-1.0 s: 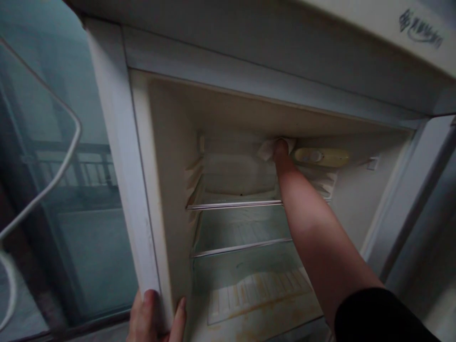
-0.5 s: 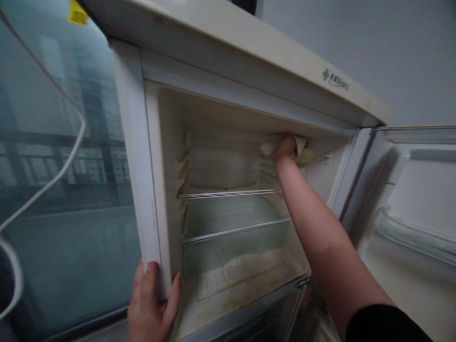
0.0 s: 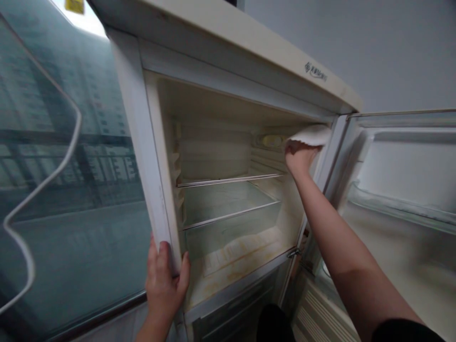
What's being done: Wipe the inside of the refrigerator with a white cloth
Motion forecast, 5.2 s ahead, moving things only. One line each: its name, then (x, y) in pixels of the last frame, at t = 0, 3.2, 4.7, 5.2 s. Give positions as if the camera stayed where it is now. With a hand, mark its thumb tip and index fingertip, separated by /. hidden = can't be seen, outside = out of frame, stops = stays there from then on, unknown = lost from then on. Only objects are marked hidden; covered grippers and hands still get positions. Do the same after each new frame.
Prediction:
left hand: (190, 254)/(164, 246) (185, 260)/(166, 247) (181, 259)/(163, 250) (179, 260)/(162, 252)

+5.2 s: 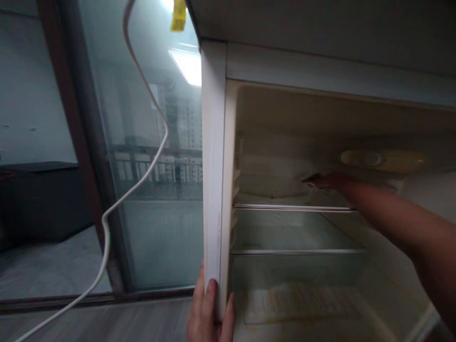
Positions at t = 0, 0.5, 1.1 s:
white cloth: hidden (308, 191) (260, 191)

